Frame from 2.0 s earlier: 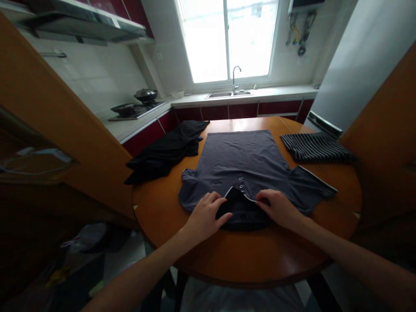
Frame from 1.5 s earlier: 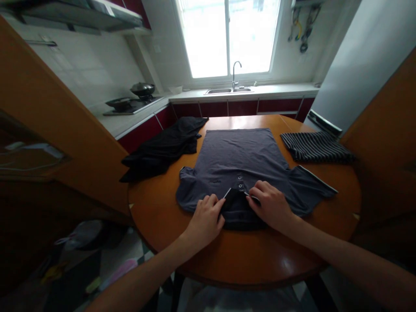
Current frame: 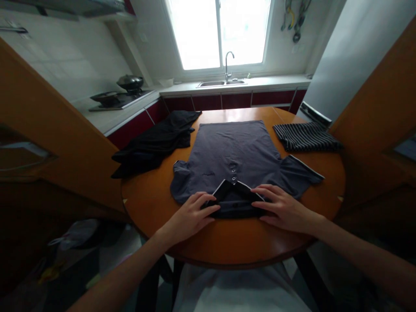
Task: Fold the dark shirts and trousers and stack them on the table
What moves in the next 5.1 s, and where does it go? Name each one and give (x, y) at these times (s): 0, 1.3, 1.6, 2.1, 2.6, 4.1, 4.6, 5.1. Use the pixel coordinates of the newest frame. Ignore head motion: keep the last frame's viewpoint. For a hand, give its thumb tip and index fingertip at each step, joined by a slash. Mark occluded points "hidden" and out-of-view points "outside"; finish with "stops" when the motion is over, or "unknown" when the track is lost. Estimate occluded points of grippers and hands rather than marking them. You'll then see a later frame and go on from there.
left hand: (212, 218)/(220, 209) (218, 219)/(221, 215) (187, 191)/(193, 182) (185, 167)/(181, 168) (173, 172)/(180, 155) (217, 146)/(221, 145) (204, 144)/(209, 144) (202, 144)/(206, 144)
right hand: (262, 213)/(254, 206) (261, 212)/(253, 212) (262, 205)/(253, 202) (215, 170)/(214, 174) (216, 172)/(213, 176) (229, 149)/(225, 148) (234, 151)/(231, 150) (235, 148)/(235, 147)

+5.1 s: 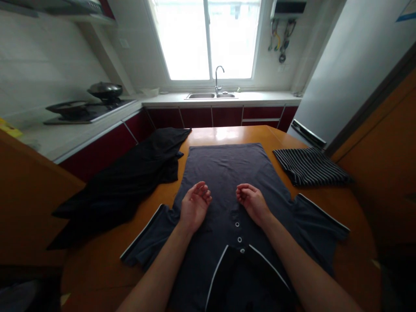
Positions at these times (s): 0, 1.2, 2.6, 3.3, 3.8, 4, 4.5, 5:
left hand: (198, 186)/(203, 185) (221, 205)/(222, 193) (222, 213)/(224, 199) (135, 259)/(126, 249) (135, 256)/(127, 253) (136, 255)/(128, 253) (137, 254)/(130, 251) (139, 253)/(127, 258)
right hand: (241, 191)/(240, 189) (250, 188)/(249, 182) (247, 191)/(244, 184) stops

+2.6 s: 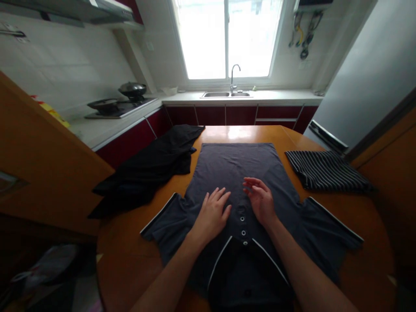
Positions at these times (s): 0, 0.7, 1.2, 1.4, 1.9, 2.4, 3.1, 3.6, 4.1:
left hand: (228, 206)/(231, 193) (151, 235)/(144, 227) (151, 233)/(145, 230) (152, 232)/(145, 229) (153, 232)/(147, 228) (154, 231)/(145, 234) (175, 202)/(168, 197) (179, 196)/(182, 191) (198, 230)/(204, 213)
right hand: (253, 187)/(251, 181) (254, 186)/(252, 181) (254, 186)/(252, 181) (254, 186)/(251, 181) (254, 186)/(251, 181) (254, 186)/(252, 180) (245, 187)/(226, 193) (236, 193)/(219, 199) (233, 197)/(220, 203)

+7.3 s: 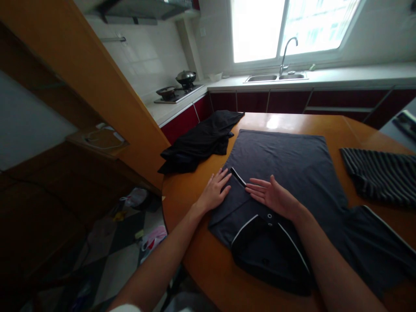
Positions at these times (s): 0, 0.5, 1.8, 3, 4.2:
left hand: (230, 188)/(233, 176) (222, 222)/(228, 205) (212, 251)/(216, 226) (235, 189)/(236, 176) (215, 224)/(219, 203)

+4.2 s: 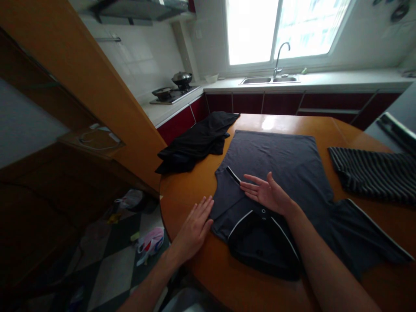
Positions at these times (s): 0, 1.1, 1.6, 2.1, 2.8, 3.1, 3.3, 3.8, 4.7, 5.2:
left hand: (212, 220)/(216, 200) (233, 188)/(234, 174) (234, 187)/(234, 174) (239, 193)/(247, 184) (289, 291)/(305, 266) (289, 291)/(305, 266) (290, 290)/(305, 266) (295, 269)/(304, 261) (292, 195)/(300, 198) (286, 197)/(295, 201)
right hand: (268, 171)/(246, 177) (271, 169)/(247, 174) (315, 170)/(293, 169) unknown

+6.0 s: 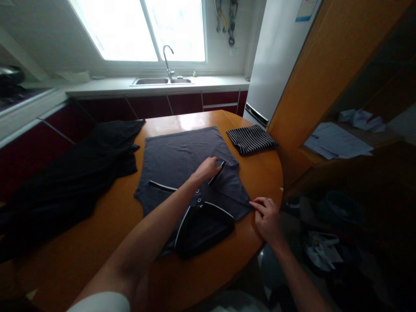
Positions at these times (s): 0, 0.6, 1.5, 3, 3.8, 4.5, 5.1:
dark grey polo shirt: (189, 173) (191, 174) (192, 178) (192, 178) (194, 180) stops
left hand: (221, 168)/(219, 161) (235, 163)/(236, 159) (214, 162)/(215, 151) (157, 195)/(154, 185) (154, 194)/(150, 184) (154, 194)/(150, 184) (168, 196)/(160, 184)
right hand: (258, 208)/(249, 204) (258, 208)/(249, 204) (258, 195)/(251, 185) (229, 161)/(229, 153) (236, 166)/(238, 167) (232, 163)/(228, 160) (222, 172)/(224, 162)

